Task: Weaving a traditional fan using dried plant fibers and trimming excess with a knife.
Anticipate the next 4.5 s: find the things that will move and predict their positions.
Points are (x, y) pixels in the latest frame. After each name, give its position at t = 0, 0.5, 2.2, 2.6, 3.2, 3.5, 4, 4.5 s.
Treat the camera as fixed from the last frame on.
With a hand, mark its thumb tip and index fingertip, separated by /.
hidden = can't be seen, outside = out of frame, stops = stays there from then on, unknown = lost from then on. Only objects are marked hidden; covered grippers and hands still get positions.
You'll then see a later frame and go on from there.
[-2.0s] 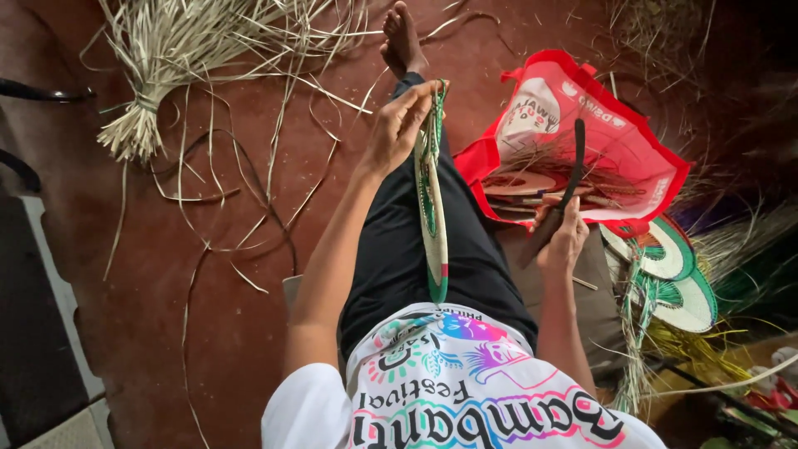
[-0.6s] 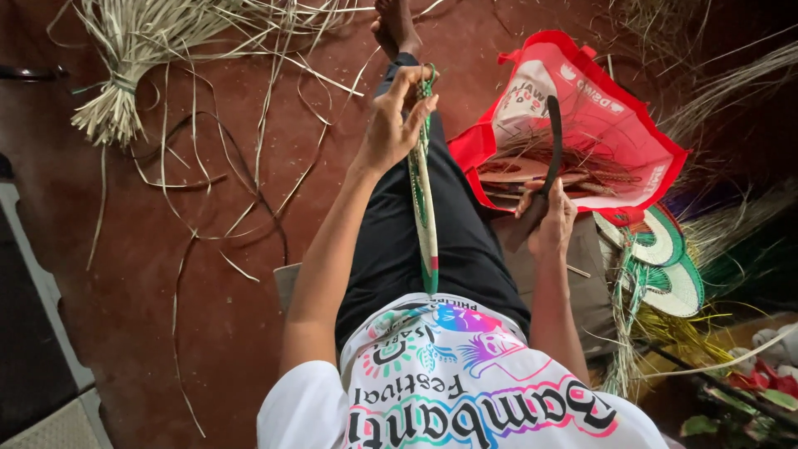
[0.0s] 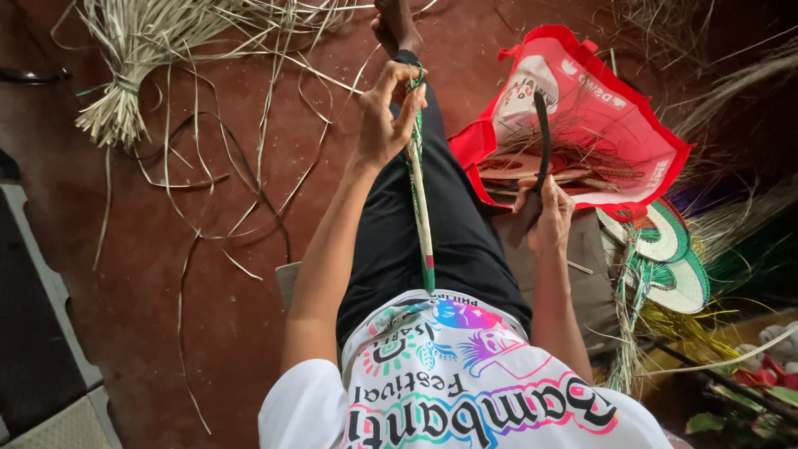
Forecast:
round woven fan with green rim: (420, 197) (431, 186) (415, 192) (402, 180) (404, 196) (397, 197) (391, 198) (396, 180)
long dark-bladed knife: (544, 168) (523, 139) (430, 87) (396, 102) (391, 105) (374, 104) (361, 99) (356, 106)
left hand: (425, 92)/(421, 79) (399, 81)/(380, 56) (434, 73)/(425, 76) (577, 115)/(569, 125) (388, 67)/(373, 60) (364, 74)/(362, 73) (357, 82)/(346, 80) (502, 88)/(504, 87)
right hand: (551, 180)/(525, 182) (517, 142)/(503, 154) (428, 106)/(428, 93) (398, 112)/(396, 87) (393, 116)/(389, 94) (376, 116)/(370, 96) (362, 111)/(354, 94) (368, 122)/(358, 91)

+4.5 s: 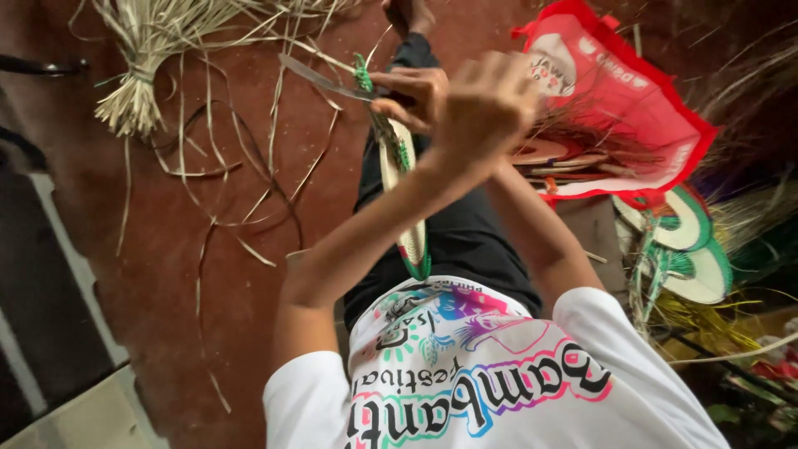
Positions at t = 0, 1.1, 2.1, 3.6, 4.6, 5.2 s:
round woven fan with green rim: (403, 171) (496, 188) (464, 203) stops
long dark-bladed knife: (362, 95) (690, 57) (653, 109) (606, 117) (617, 113) (565, 145)
left hand: (513, 74)/(515, 73) (565, 135)/(572, 54) (539, 150)/(533, 121) (550, 146)/(550, 128) (548, 155)/(550, 140) (553, 138)/(547, 139)
right hand: (374, 111)/(364, 79) (613, 111)/(599, 89) (604, 128)/(598, 123) (568, 160)/(569, 164) (572, 150)/(574, 154) (542, 187)/(545, 188)

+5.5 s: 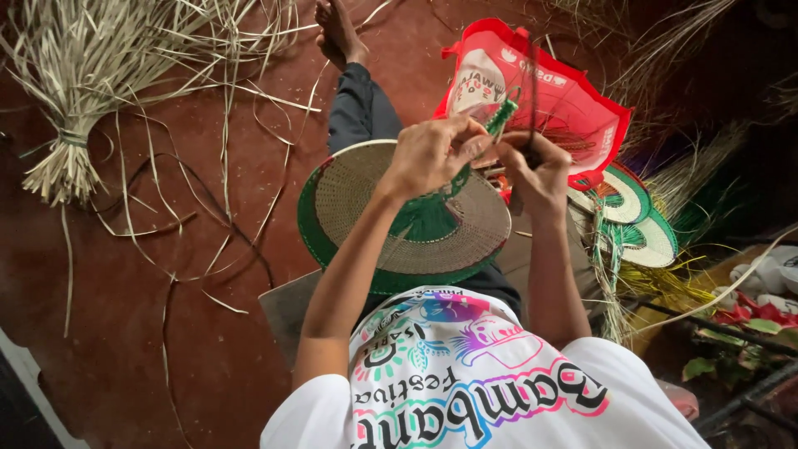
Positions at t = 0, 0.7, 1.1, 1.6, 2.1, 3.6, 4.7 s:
long dark-bladed knife: (534, 112) (531, 103) (500, 129) (525, 116) (534, 114) (520, 119) (533, 135)
left hand: (485, 142)/(481, 142) (486, 143)/(478, 142) (479, 136)/(474, 136) (476, 136)/(472, 133) (473, 139)/(470, 137) (479, 140)/(470, 142) (508, 143)/(495, 157)
right hand: (506, 148)/(505, 147) (499, 140)/(504, 134) (486, 155)/(492, 160) (492, 155)/(497, 151) (498, 150)/(503, 144) (495, 152)/(497, 153) (532, 157)/(518, 170)

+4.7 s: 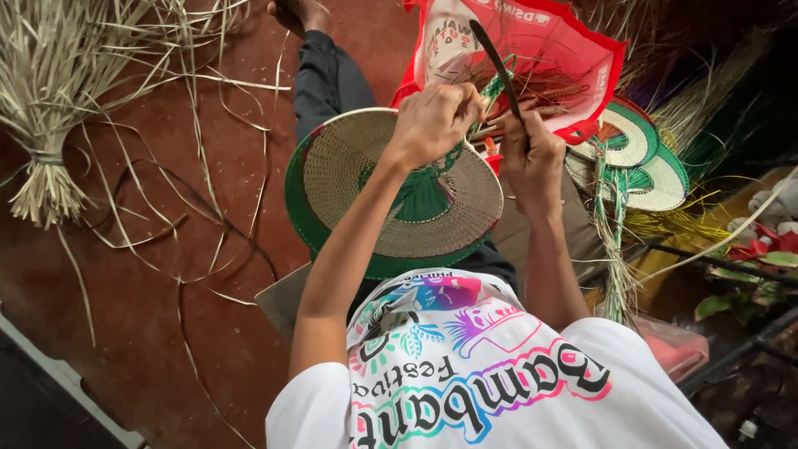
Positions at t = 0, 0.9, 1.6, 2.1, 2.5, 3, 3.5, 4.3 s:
long dark-bladed knife: (510, 90) (498, 104) (503, 105) (532, 100) (522, 108) (518, 107) (511, 104) (495, 90)
left hand: (483, 103)/(473, 120) (479, 104)/(468, 110) (492, 100)/(485, 103) (474, 97)/(469, 95) (483, 106)/(473, 103) (487, 111)/(474, 107) (480, 106)/(475, 109) (480, 113)/(471, 120)
right hand: (511, 117)/(498, 132) (505, 129)/(515, 140) (511, 131)/(521, 140) (529, 130)/(526, 134) (520, 137)/(516, 140) (514, 138)/(511, 140) (507, 134)/(506, 139) (493, 113)/(491, 117)

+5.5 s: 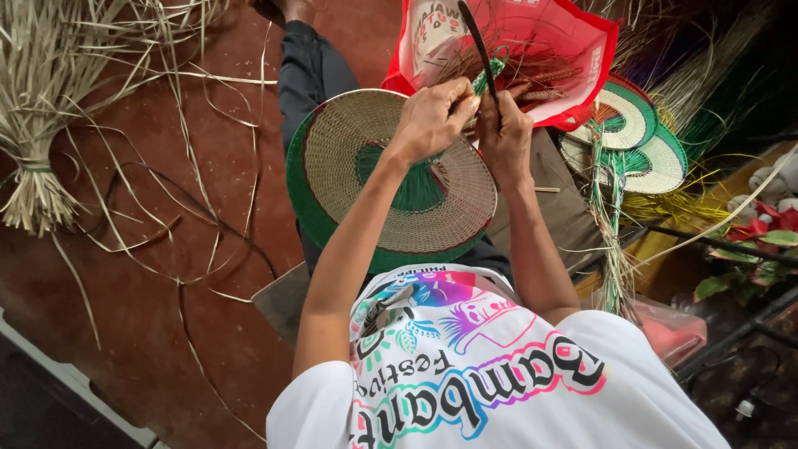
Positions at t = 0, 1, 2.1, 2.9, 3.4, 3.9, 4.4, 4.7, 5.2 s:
round woven fan with green rim: (410, 178) (411, 176) (413, 177) (424, 174) (438, 182) stops
long dark-bladed knife: (489, 77) (499, 76) (501, 72) (542, 81) (537, 81) (523, 94) (548, 97) (554, 79) (535, 79)
left hand: (472, 104)/(464, 113) (461, 86)/(456, 64) (475, 95)/(467, 76) (493, 94)/(497, 82) (507, 103)/(513, 97) (510, 106)/(521, 100) (504, 94)/(508, 94) (504, 105)/(505, 106) (505, 101)/(505, 107)
right hand: (486, 103)/(486, 112) (495, 103)/(491, 109) (488, 104)/(486, 103) (520, 110)/(517, 106) (502, 122)/(511, 123) (506, 126)/(507, 137) (535, 126)/(522, 132) (544, 120)/(529, 113) (528, 113)/(513, 115)

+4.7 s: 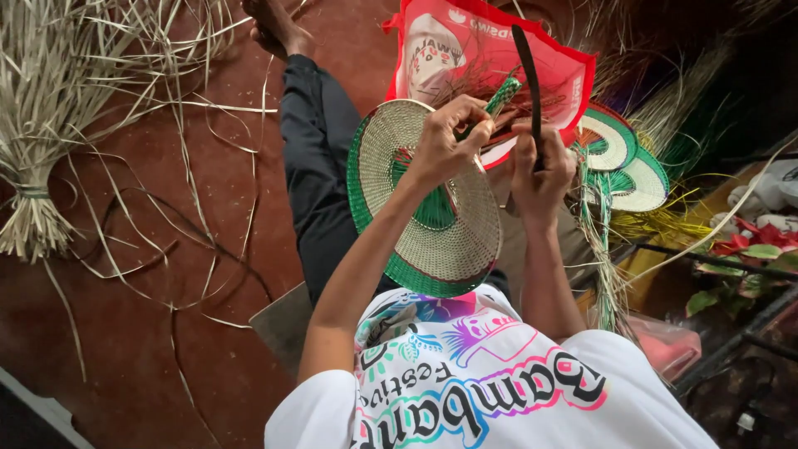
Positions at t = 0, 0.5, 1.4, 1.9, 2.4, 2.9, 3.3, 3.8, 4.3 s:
long dark-bladed knife: (535, 100) (518, 100) (499, 90) (502, 90) (517, 91) (529, 96) (514, 104) (524, 92) (508, 90)
left hand: (490, 124)/(491, 125) (491, 120)/(492, 126) (487, 124)/(491, 117) (487, 120)/(489, 118) (490, 105)/(483, 90) (500, 115)/(498, 119) (508, 116)/(502, 120) (490, 105)/(489, 110) (490, 113)/(486, 116)
right hand: (527, 137)/(513, 131) (512, 131)/(499, 133) (497, 119)/(493, 128) (502, 118)/(502, 124) (495, 118)/(503, 121) (511, 124)/(509, 124) (503, 128)/(503, 139) (516, 127)/(512, 123) (505, 122)/(499, 122)

